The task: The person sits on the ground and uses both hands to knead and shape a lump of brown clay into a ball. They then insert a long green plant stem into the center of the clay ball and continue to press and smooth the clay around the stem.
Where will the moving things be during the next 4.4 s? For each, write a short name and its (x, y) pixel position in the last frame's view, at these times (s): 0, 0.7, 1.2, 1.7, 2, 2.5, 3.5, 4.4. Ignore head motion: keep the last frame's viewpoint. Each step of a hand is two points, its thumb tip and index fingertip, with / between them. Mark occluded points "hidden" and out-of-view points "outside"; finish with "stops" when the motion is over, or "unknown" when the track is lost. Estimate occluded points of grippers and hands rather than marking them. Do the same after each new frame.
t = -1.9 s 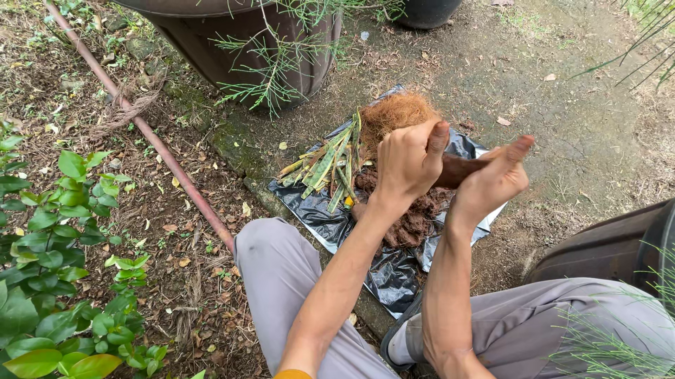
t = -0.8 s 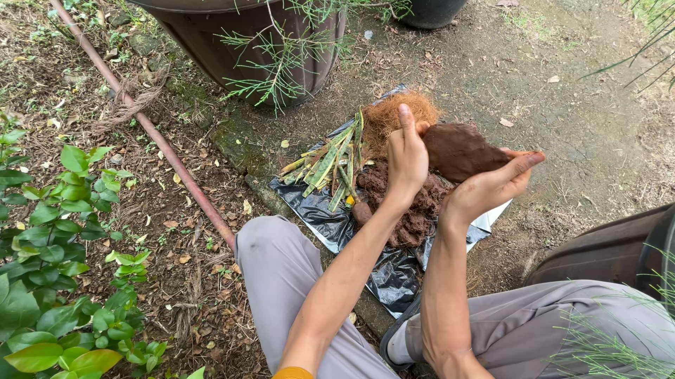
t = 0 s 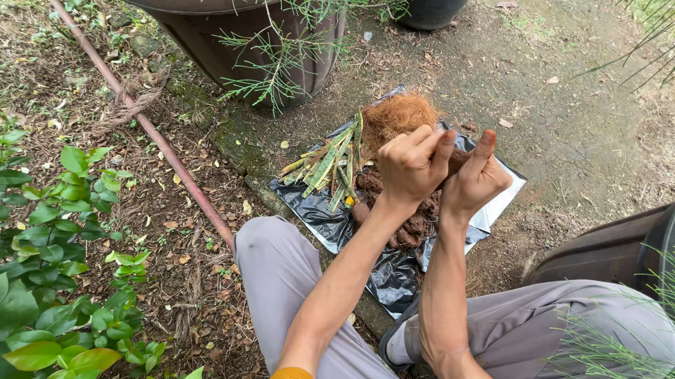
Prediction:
lump of brown clay: (456, 162) (434, 162) (429, 136) (430, 139) (427, 140) (451, 137) (469, 151) (456, 155)
long green plant stem with clay-covered base: (347, 187) (347, 187) (347, 187) (347, 187) (354, 183) (400, 96) (421, 52) (499, 52)
left hand: (453, 135)/(442, 142) (436, 111)/(428, 133) (367, 118)/(365, 125) (382, 210)/(355, 202) (374, 211)/(361, 209) (401, 134)/(404, 132) (407, 113)/(416, 96) (444, 119)/(455, 108)
right hand: (491, 136)/(452, 162) (462, 135)/(440, 157) (432, 132)/(437, 134) (436, 132)/(439, 135) (435, 133)/(438, 136) (466, 126)/(473, 113) (491, 131)/(495, 123) (445, 142)/(477, 120)

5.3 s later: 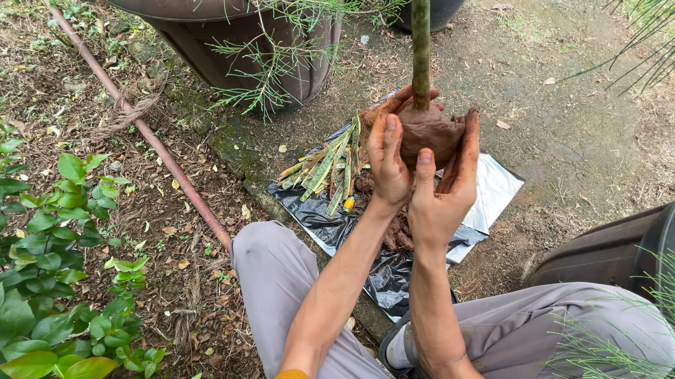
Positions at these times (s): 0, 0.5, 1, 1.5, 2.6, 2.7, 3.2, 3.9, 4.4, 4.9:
lump of brown clay: (430, 137) (429, 144) (419, 144) (437, 163) (435, 150) (431, 152) (431, 154) (414, 152) (433, 152) (427, 158)
long green plant stem with clay-covered base: (421, 53) (446, 60) (431, 58) (518, 109) (488, 110) (462, 114) (449, 99) (385, 73) (405, 70) (389, 73)
left hand: (393, 118)/(415, 89) (396, 120)/(438, 105) (397, 118)/(416, 110) (430, 140)/(454, 131) (414, 113)/(443, 120) (411, 113)/(443, 121) (408, 109)/(448, 125) (377, 102)/(428, 105) (405, 114)/(441, 120) (392, 112)/(436, 129)
right hand: (427, 150)/(474, 120) (434, 163)/(475, 117) (456, 153)/(449, 110) (484, 161)/(448, 128) (466, 157)/(439, 122) (469, 152)/(435, 123) (450, 149)/(432, 126) (446, 172)/(420, 120) (456, 155)/(437, 123) (484, 167)/(427, 122)

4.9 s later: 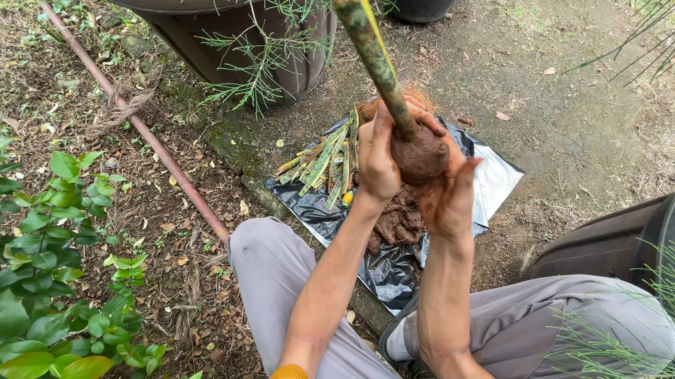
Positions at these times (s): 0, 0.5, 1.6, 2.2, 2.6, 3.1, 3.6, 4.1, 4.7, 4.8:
lump of brown clay: (420, 154) (419, 162) (445, 167) (439, 159) (446, 164) (426, 152) (406, 150) (409, 142) (404, 147) (405, 153)
long green plant stem with clay-covered base: (380, 67) (398, 71) (457, 77) (430, 72) (447, 76) (390, 68) (353, 62) (376, 58) (341, 61) (342, 66)
left hand: (383, 107)/(429, 124) (384, 115)/(435, 114) (436, 128)/(456, 130) (412, 124)/(440, 116) (422, 132)/(452, 123) (375, 105)/(427, 116) (334, 102)/(414, 116) (342, 107)/(416, 101) (351, 115)/(413, 113) (351, 115)/(413, 107)
right hand: (476, 162)/(420, 118) (460, 156)/(421, 125) (485, 136)/(445, 122) (491, 143)/(429, 131) (494, 140)/(440, 136) (489, 143)/(444, 117) (447, 148)/(411, 117) (415, 154)/(418, 122) (397, 166)/(427, 107) (396, 167)/(425, 109)

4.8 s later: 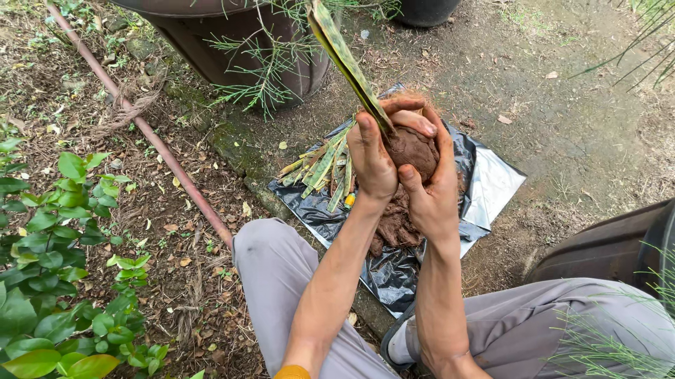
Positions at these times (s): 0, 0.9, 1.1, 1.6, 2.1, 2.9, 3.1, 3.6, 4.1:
lump of brown clay: (411, 154) (418, 148) (415, 154) (415, 150) (415, 153) (422, 146) (415, 149) (447, 143) (415, 137)
long green plant stem with clay-covered base: (351, 67) (354, 67) (354, 68) (351, 70) (354, 70) (387, 60) (380, 62) (475, 58) (413, 49)
left hand: (359, 115)/(420, 109) (356, 119)/(432, 110) (350, 118)/(425, 120) (354, 113)/(419, 117) (354, 112)/(426, 120) (378, 99)/(409, 95) (363, 103)/(408, 108) (422, 126)/(435, 99) (389, 109)/(396, 78)
right hand: (402, 168)/(431, 112) (413, 158)/(441, 116) (407, 163)/(437, 116) (404, 162)/(436, 114) (408, 164)/(433, 114) (426, 152)/(434, 115) (417, 154)/(427, 119) (463, 161)/(462, 123) (425, 158)/(441, 116)

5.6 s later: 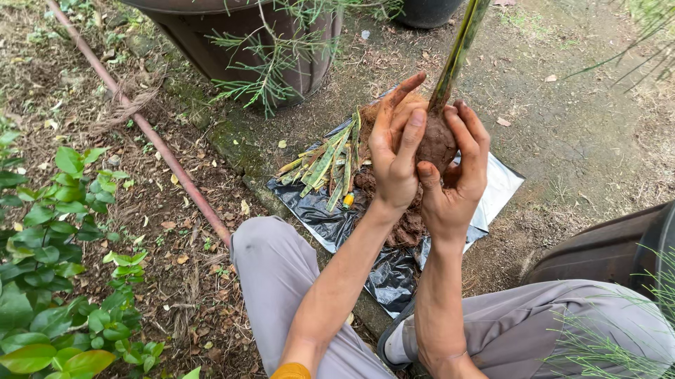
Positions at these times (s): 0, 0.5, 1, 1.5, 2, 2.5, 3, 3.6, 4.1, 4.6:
lump of brown clay: (435, 142) (427, 139) (449, 137) (446, 147) (448, 149) (450, 149) (447, 145) (444, 144) (453, 154) (431, 156)
long green plant stem with clay-covered base: (458, 55) (435, 50) (448, 49) (432, 55) (428, 56) (424, 55) (408, 54) (406, 57) (389, 64) (364, 76)
left hand: (420, 116)/(416, 80) (403, 115)/(395, 83) (403, 104)/(459, 85) (439, 118)/(455, 102) (435, 106)/(471, 104) (432, 107)/(470, 104) (424, 105)/(460, 101) (424, 103)/(455, 105) (452, 122)/(466, 107) (423, 117)/(433, 81)
right hand: (417, 165)/(452, 116) (440, 167)/(479, 110) (422, 177)/(500, 111) (408, 174)/(479, 113) (422, 157)/(470, 111) (417, 170)/(486, 116) (423, 164)/(467, 121) (424, 164)/(474, 111) (491, 176)/(508, 103) (552, 158)/(507, 106)

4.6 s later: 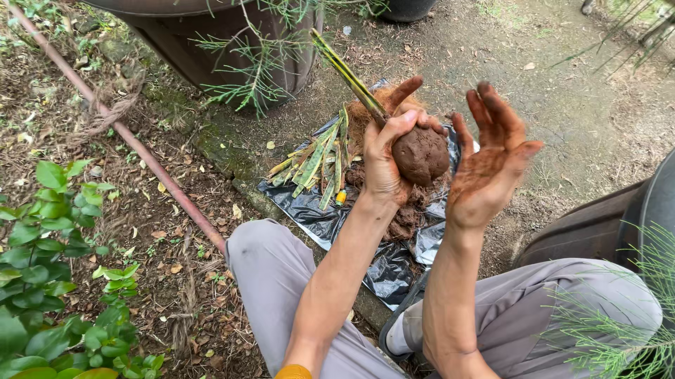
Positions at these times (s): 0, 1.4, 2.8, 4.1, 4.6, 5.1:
lump of brown clay: (421, 154) (414, 144) (436, 141) (442, 153) stops
long green plant stem with clay-covered base: (350, 77) (344, 56) (399, 49) (370, 60) (370, 67) (372, 59)
left hand: (411, 116)/(419, 79) (395, 99)/(401, 73) (411, 94)/(436, 89) (439, 118)/(445, 90) (451, 119)/(468, 132) (432, 108)/(457, 113)
right hand: (539, 150)/(492, 101) (395, 163)/(423, 117) (500, 153)/(466, 110) (480, 153)/(465, 115) (469, 149)/(464, 114) (499, 144)/(454, 115)

